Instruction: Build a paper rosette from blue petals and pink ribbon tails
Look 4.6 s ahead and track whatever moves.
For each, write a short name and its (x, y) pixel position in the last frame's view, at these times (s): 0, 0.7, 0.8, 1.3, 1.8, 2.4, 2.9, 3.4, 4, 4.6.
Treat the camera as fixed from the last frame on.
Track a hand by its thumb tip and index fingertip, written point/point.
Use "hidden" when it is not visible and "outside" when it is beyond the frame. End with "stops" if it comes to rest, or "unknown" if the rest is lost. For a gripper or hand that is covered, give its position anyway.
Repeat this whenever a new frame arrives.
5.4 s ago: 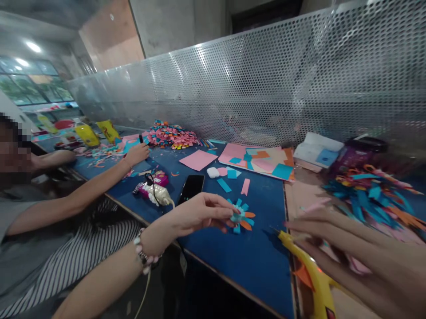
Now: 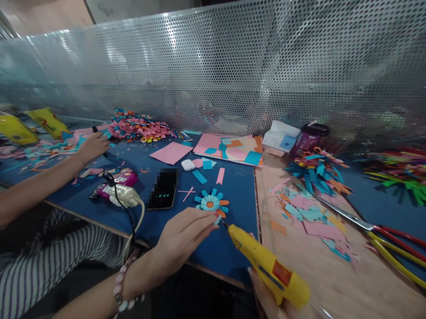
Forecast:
blue and orange paper rosette: (211, 204) (211, 204) (211, 204) (211, 204) (205, 203) (202, 208) stops
yellow hot glue gun: (270, 266) (279, 224) (277, 221) (264, 221) (269, 222) stops
small blue paper petal: (218, 221) (193, 203) (192, 199) (202, 213) (198, 219) stops
left hand: (213, 228)/(220, 220) (188, 208)/(191, 203) (189, 204)/(190, 200) (201, 217)/(200, 208) (198, 220)/(195, 207) (194, 225)/(195, 210) (193, 222)/(196, 215) (195, 223)/(196, 215) (195, 223)/(196, 216) (183, 222)/(186, 215)
right hand: (252, 272)/(243, 253) (275, 226)/(281, 252) (270, 222)/(285, 251) (250, 220)/(256, 224) (213, 209)/(212, 208) (210, 218)/(208, 213) (210, 219)/(211, 218) (209, 220)/(210, 219) (208, 220)/(207, 218) (210, 217)/(210, 218)

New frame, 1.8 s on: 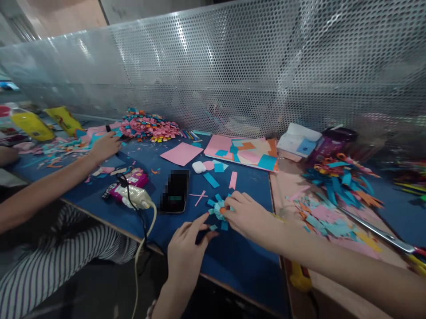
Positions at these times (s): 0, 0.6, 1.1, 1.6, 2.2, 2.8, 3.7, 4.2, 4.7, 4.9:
left hand: (212, 229)/(210, 214) (208, 234)/(209, 217) (207, 231)/(210, 223) (209, 232)/(210, 223) (209, 231)/(210, 224) (197, 231)/(201, 223) (211, 245)/(217, 225) (217, 237)/(219, 225) (217, 224)/(217, 214) (222, 205)/(219, 192)
right hand: (228, 217)/(226, 215) (224, 226)/(222, 221) (225, 228)/(226, 226) (224, 229)/(224, 227) (223, 229)/(221, 226) (226, 226)/(225, 227) (238, 186)/(237, 180) (233, 189)/(232, 179) (236, 177)/(236, 172) (239, 181)/(235, 176)

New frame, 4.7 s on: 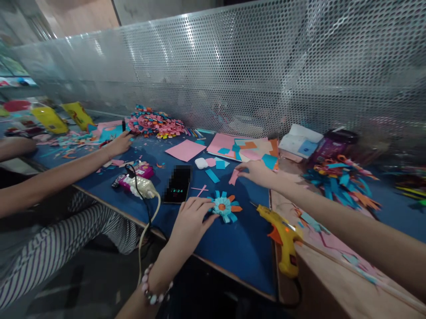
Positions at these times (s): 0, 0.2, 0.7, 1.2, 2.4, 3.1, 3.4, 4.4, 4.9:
yellow hot glue gun: (282, 231) (282, 231) (283, 233) (279, 228) (290, 254) (275, 255) (274, 253) (282, 235) (287, 224)
pink notched paper ribbon tail: (234, 176) (233, 178) (220, 209) (221, 241) (236, 250) (232, 248) (232, 248) (229, 248) (223, 247)
left hand: (216, 214)/(216, 206) (221, 197)/(219, 185) (217, 220)/(216, 207) (216, 263)/(226, 249) (229, 263)/(239, 263) (227, 260)/(239, 261) (228, 261)/(239, 262) (232, 268)/(236, 265) (223, 264)/(232, 258)
right hand: (237, 174)/(236, 169) (238, 177)/(235, 172) (283, 240)/(306, 258) (281, 240)/(294, 261) (281, 262)/(281, 270) (273, 259)/(276, 275) (273, 259)/(281, 280) unknown

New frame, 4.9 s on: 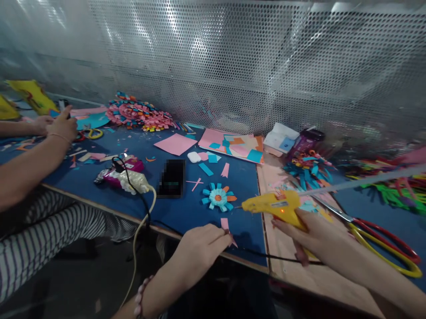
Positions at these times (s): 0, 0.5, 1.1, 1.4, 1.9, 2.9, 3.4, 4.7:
blue and orange paper rosette: (218, 198) (218, 198) (216, 192) (244, 156) (229, 200) (227, 205) stops
yellow hot glue gun: (278, 206) (281, 212) (283, 207) (283, 207) (283, 207) (283, 207) (283, 207) (284, 217)
pink notched paper ribbon tail: (227, 231) (221, 230) (219, 232) (232, 232) (230, 219) (228, 224) (228, 225) (229, 230)
left hand: (226, 247)/(233, 241) (212, 239)/(222, 231) (208, 248)/(219, 239) (226, 247)/(234, 240) (228, 230)/(234, 226) (227, 233)/(231, 229) (226, 232)/(227, 232) (244, 221)/(252, 218)
right hand: (274, 222)/(291, 236) (283, 214)/(299, 231) (228, 197)/(224, 197) (255, 166)/(247, 167) (239, 207)/(235, 205) (236, 213)/(230, 211) (239, 218)/(232, 210) (291, 224)/(298, 240)

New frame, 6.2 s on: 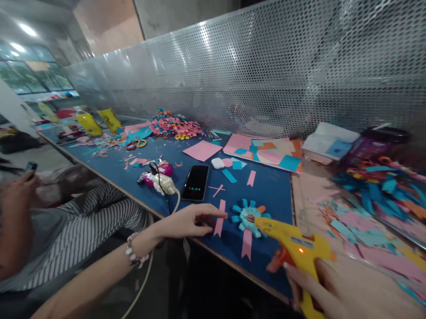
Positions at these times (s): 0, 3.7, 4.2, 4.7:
yellow hot glue gun: (296, 248) (247, 226) stops
pink notched paper ribbon tail: (220, 219) (213, 233) stops
left hand: (212, 230)/(228, 215) (206, 234)/(213, 235) stops
right hand: (288, 260)/(311, 297) (247, 229)/(244, 245) unknown

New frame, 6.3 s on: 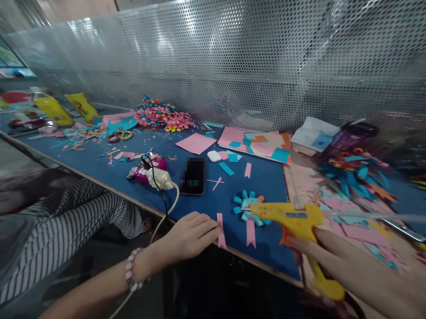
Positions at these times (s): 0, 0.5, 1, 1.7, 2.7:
blue and orange paper rosette: (249, 206) (249, 206) (249, 206) (244, 208) (239, 210)
yellow hot glue gun: hidden hidden (308, 214) (316, 218) (316, 218)
pink notched paper ribbon tail: (221, 230) (232, 239) (237, 237) (234, 234) (234, 234)
left hand: (216, 235)/(221, 230) (226, 242)/(235, 237) (228, 242)/(240, 235) (231, 238)/(235, 233) (229, 230)/(233, 230)

